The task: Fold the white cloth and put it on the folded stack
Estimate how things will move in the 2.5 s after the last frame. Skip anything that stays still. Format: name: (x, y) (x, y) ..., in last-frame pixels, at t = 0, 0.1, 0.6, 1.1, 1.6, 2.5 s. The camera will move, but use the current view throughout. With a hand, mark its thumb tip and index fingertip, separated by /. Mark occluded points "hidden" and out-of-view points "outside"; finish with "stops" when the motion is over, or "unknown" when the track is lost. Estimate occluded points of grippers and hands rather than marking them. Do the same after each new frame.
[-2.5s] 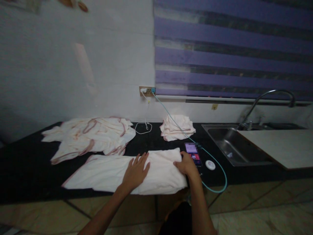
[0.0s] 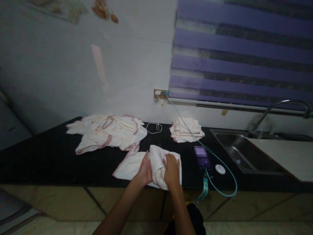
white cloth with pink trim: (155, 168) (155, 168) (152, 168) (158, 168) (161, 169) (164, 169)
right hand: (166, 161)/(165, 156) (164, 161)/(165, 155) (153, 162)/(160, 150) (149, 164)/(155, 153) (148, 169)/(154, 153) (162, 159)/(165, 148)

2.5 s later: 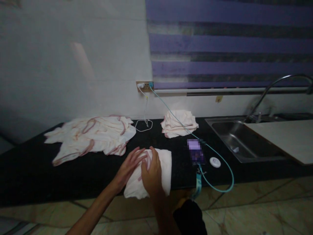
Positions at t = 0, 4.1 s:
right hand: (146, 161)/(150, 148) (171, 166)/(170, 160)

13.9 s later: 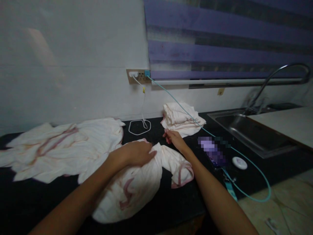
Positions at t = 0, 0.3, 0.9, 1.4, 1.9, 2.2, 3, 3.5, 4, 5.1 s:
white long-sleeved garment with pink trim: (139, 178) (139, 186) (154, 190) (155, 189) (151, 182) (154, 181) (150, 185) (148, 197) (133, 207) (133, 212)
left hand: (158, 156)/(152, 156) (158, 164)/(158, 154) (158, 178)/(146, 184) (164, 151)/(158, 152) (149, 125)/(146, 121) (169, 151)/(170, 145) (150, 157)/(146, 145) (141, 163)/(137, 157) (90, 153)/(89, 147) unknown
right hand: (166, 129)/(164, 138) (163, 159)/(158, 151) (175, 133)/(172, 127) (161, 138)/(165, 128) (166, 138)/(166, 132) (182, 127)/(179, 124) (178, 127)/(178, 131) (169, 143)/(169, 136) (192, 146)/(189, 139) (167, 181)/(167, 171)

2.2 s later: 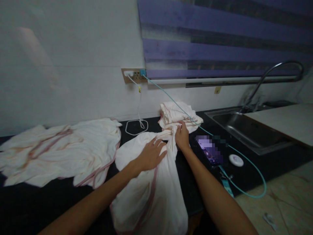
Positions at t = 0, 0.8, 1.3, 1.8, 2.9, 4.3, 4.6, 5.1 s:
white long-sleeved garment with pink trim: (152, 181) (148, 185) (145, 197) (129, 209) (130, 214) (149, 206) (146, 205) (145, 207)
left hand: (166, 151)/(167, 145) (147, 157)/(143, 145) (137, 163)/(134, 157) (82, 155)/(82, 150) unknown
right hand: (179, 126)/(176, 123) (175, 127)/(175, 131) (167, 142)/(167, 135) (189, 145)/(186, 138) (164, 181)/(164, 171) (169, 177)/(164, 170) (176, 167)/(172, 159) (167, 164)/(161, 163)

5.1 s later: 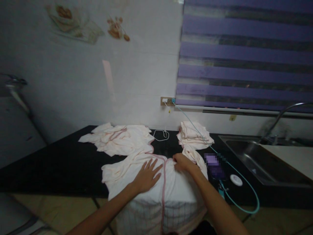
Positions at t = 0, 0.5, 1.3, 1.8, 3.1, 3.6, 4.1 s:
white long-sleeved garment with pink trim: (160, 187) (162, 186) (160, 186) (161, 185) (159, 180) (159, 184) (159, 184)
left hand: (159, 175)/(163, 165) (159, 175)/(163, 165) (158, 168)/(160, 157) (168, 164)/(168, 155) (117, 130)/(113, 134) unknown
right hand: (179, 165)/(175, 164) (181, 159)/(181, 156) (174, 176)/(175, 165) (173, 164)/(176, 154) (175, 161)/(177, 153) stops

